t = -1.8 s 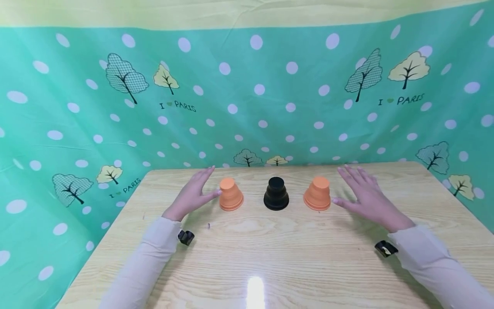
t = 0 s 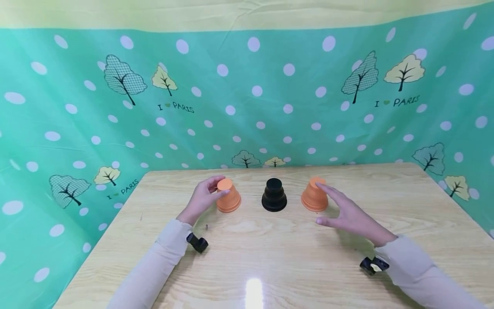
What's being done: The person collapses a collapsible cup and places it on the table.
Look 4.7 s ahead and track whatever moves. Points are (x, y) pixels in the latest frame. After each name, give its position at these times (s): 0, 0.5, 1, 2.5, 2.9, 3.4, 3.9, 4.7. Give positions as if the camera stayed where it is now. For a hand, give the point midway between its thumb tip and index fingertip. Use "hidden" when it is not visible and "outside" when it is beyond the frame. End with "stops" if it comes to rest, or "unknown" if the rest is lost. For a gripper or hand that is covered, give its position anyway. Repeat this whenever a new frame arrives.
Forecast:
orange collapsible cup: (228, 196) (230, 196) (241, 198) (274, 210) (275, 211) (276, 210) (278, 209) (276, 221)
left hand: (223, 184) (226, 184) (238, 187) (271, 204) (272, 205) (271, 205) (260, 196) (270, 207)
right hand: (315, 202) (310, 203) (301, 206) (283, 209) (283, 208) (286, 206) (288, 203) (283, 209)

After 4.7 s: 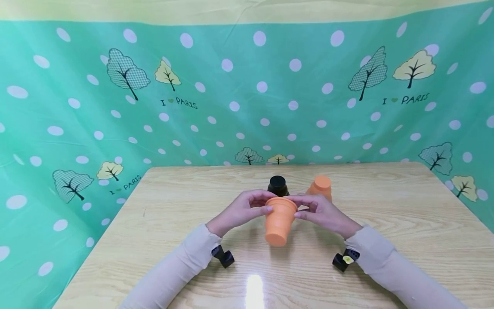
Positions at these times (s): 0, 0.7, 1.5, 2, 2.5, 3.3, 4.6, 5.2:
orange collapsible cup: (279, 220) (282, 218) (281, 216) (280, 212) (281, 211) (288, 204) (281, 210) (280, 213)
right hand: (287, 208) (289, 205) (283, 204) (283, 201) (284, 198) (291, 193) (283, 199) (275, 202)

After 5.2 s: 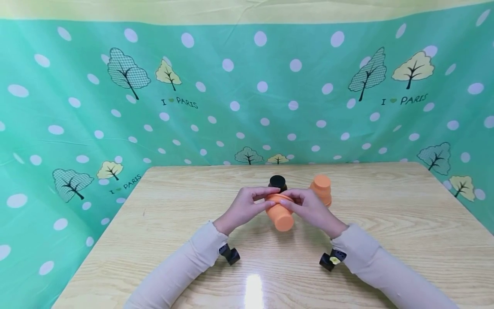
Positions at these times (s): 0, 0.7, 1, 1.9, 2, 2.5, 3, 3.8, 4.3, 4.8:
right hand: (275, 201) (285, 193) (284, 194) (279, 198) (276, 200) (272, 202) (281, 197) (286, 193) (278, 196) (275, 200)

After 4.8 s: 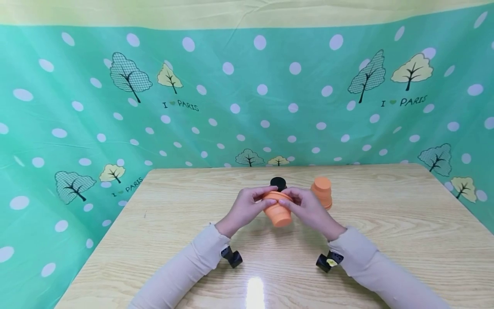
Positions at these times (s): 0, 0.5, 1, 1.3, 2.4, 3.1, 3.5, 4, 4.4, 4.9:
right hand: (275, 201) (281, 195) (283, 193) (283, 193) (276, 198) (283, 190) (282, 190) (279, 191) (274, 196) (276, 197)

